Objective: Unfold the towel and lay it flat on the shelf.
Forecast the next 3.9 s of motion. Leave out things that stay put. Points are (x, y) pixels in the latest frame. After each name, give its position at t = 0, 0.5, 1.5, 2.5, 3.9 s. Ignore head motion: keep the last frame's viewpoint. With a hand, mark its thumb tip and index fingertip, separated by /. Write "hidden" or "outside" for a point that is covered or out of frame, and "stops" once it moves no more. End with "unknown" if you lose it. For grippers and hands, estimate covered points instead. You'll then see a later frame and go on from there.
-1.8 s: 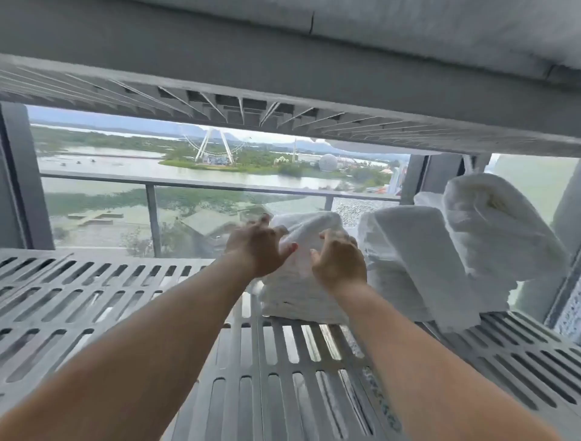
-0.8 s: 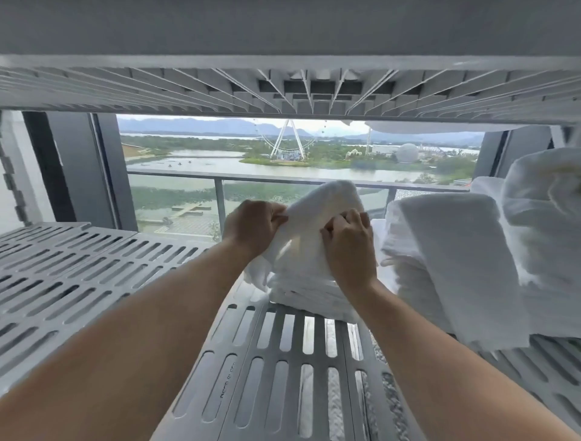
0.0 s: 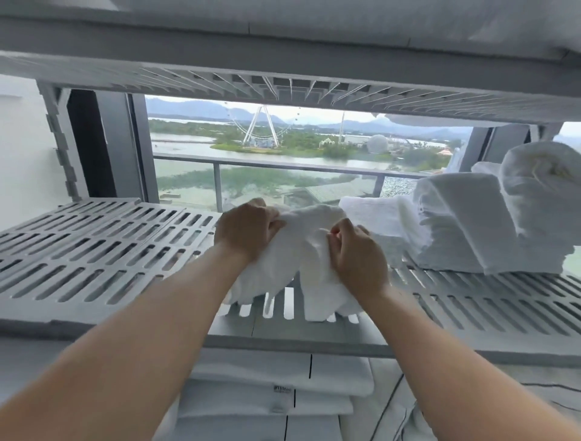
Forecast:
white towel: (301, 250) (330, 258) (248, 279) stops
white towel: (477, 216) (477, 216) (477, 216) (479, 225) (484, 308)
left hand: (283, 218)/(273, 221) (309, 226)/(302, 242) (448, 200)/(427, 199) (448, 209)/(446, 198) (475, 242)/(464, 228)
right hand: (331, 233)/(337, 237) (378, 241)/(384, 247) (470, 220)/(484, 212) (518, 217)/(520, 221) (529, 276)/(534, 290)

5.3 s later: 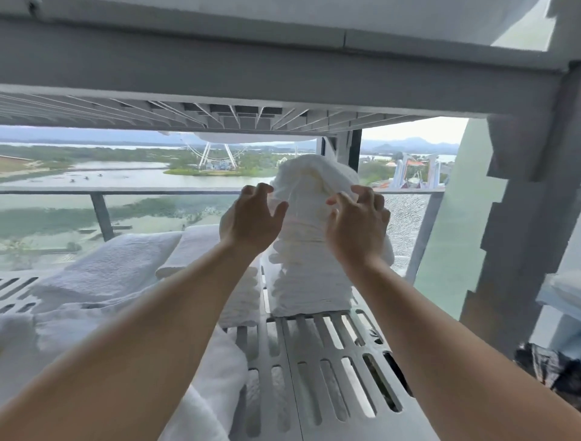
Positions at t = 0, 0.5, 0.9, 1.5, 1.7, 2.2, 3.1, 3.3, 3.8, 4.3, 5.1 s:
white towel: (23, 359) (23, 359) (23, 359) (23, 359) (23, 359) (23, 359) (23, 359) (23, 359) (23, 359) (115, 324) (40, 321)
white towel with yellowish stain: (313, 191) (313, 190) (315, 185) (316, 199) (315, 209) (303, 283) (279, 328) (268, 330) (328, 331) stops
left hand: (285, 201)/(271, 189) (280, 206)/(277, 196) (270, 193)/(278, 184) (254, 207)/(266, 196) (250, 214)/(262, 202) (239, 290)/(260, 273) (230, 424)/(218, 384) (211, 433)/(211, 369) outside/(22, 393) outside outside
right hand: (338, 213)/(335, 198) (341, 213)/(344, 206) (339, 212)/(353, 183) (347, 232)/(346, 187) (351, 240)/(349, 190) (379, 329)/(358, 265) (336, 425)/(319, 349) (304, 432)/(285, 369) outside/(83, 412) outside outside

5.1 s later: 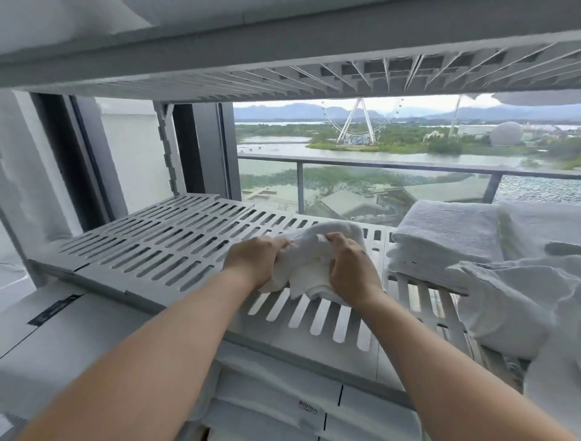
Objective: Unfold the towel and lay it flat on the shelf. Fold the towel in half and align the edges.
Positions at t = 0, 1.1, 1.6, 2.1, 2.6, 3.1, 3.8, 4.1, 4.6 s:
white towel: (307, 257) (279, 229) (255, 228) (256, 224) (275, 225) (281, 233) (262, 219) (260, 218) (261, 223)
left hand: (270, 251)/(291, 239) (244, 236)/(268, 222) (204, 212)/(229, 207) (206, 194)/(214, 185) (252, 221)/(265, 213) (249, 204)/(256, 209) (282, 237)/(297, 218) (295, 246)/(307, 214) (281, 252)/(289, 252)
right hand: (343, 261)/(330, 236) (289, 256)/(293, 230) (293, 260)/(295, 240) (292, 243)/(302, 238) (283, 241)/(303, 238) (304, 220)/(308, 228) (301, 244)/(314, 238) (325, 247)/(320, 245) (321, 266)/(323, 255)

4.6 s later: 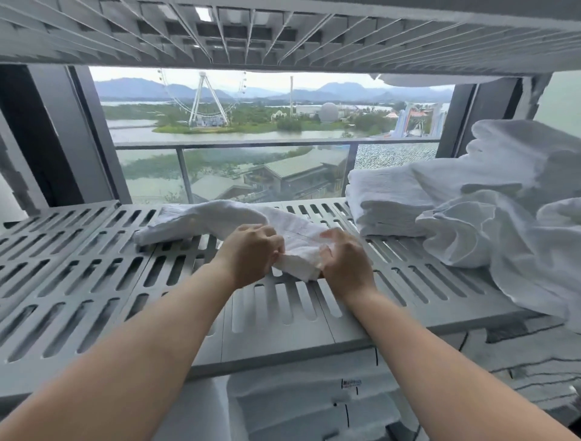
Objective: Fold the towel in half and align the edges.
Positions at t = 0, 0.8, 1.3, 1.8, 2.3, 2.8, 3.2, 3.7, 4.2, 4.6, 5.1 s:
white towel: (241, 222) (240, 218) (269, 207) (264, 199) (238, 204) (235, 210) (243, 207) (244, 209) (241, 209) (245, 208) (261, 212)
left hand: (280, 247)/(284, 245) (300, 225)/(292, 228) (260, 171)/(259, 174) (251, 170)/(253, 182) (280, 197)/(288, 203) (283, 203)/(287, 200) (297, 219)/(310, 211) (307, 223)/(313, 218) (300, 218)/(305, 219) (290, 223)/(285, 219) (265, 231)/(267, 232)
right hand: (326, 249)/(322, 238) (301, 255)/(316, 246) (320, 219)/(320, 222) (305, 194)/(321, 185) (290, 196)/(283, 202) (316, 217)/(312, 217) (319, 222)/(308, 219) (320, 217)/(307, 222) (307, 217)/(298, 227) (335, 203)/(321, 210) (339, 211)/(342, 202)

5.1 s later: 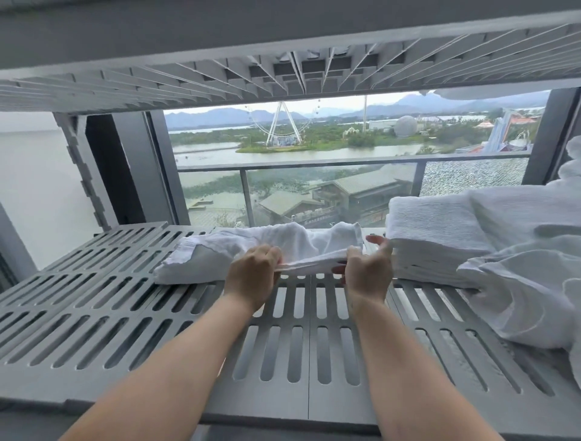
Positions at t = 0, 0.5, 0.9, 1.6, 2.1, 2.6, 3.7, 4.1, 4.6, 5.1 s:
white towel: (268, 246) (270, 245) (260, 254) (255, 248) (267, 254) (278, 252) (248, 264) (252, 268) (251, 264) (248, 265)
left hand: (273, 264)/(274, 266) (251, 263)/(265, 264) (238, 274)/(243, 270) (257, 259)/(250, 254) (254, 242)/(246, 237) (193, 264)/(205, 258) (183, 254)/(174, 246) (176, 271)/(182, 266) (169, 247)/(171, 246) (177, 246)/(183, 238)
right hand: (355, 250)/(359, 239) (313, 250)/(318, 247) (285, 261)/(277, 260) (259, 257)/(270, 262) (308, 245)/(309, 242) (232, 273)/(249, 270) (196, 255)/(203, 258) (203, 268)/(212, 267) (197, 253)/(206, 260) (176, 254)/(198, 261)

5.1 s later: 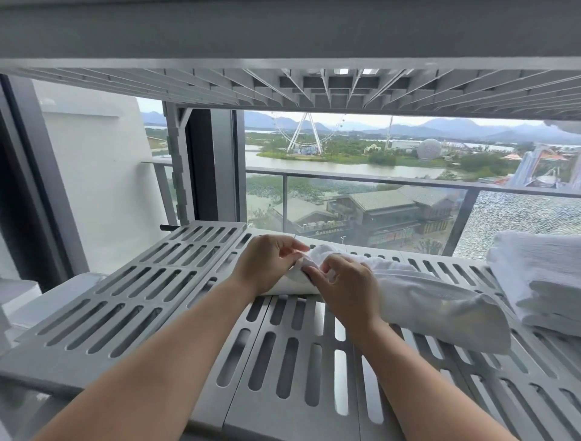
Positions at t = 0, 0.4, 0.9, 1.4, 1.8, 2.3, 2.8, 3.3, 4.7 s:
white towel: (389, 291) (387, 291) (387, 291) (399, 292) (361, 287) (383, 298) (366, 250) (367, 239) (364, 239)
left hand: (301, 257)/(308, 250) (303, 260)/(306, 256) (304, 270)/(305, 258) (289, 263)/(291, 259) (276, 262)/(283, 265) (286, 290)/(291, 295) (307, 252)/(314, 259) (274, 234)/(278, 236) (289, 236)/(295, 237)
right hand: (305, 267)/(326, 278) (307, 265)/(328, 281) (308, 263)/(330, 280) (363, 275)/(345, 262) (385, 279)/(382, 275) (418, 316)/(418, 318) (395, 267)/(390, 264) (413, 259)/(408, 259) (433, 248)/(432, 248)

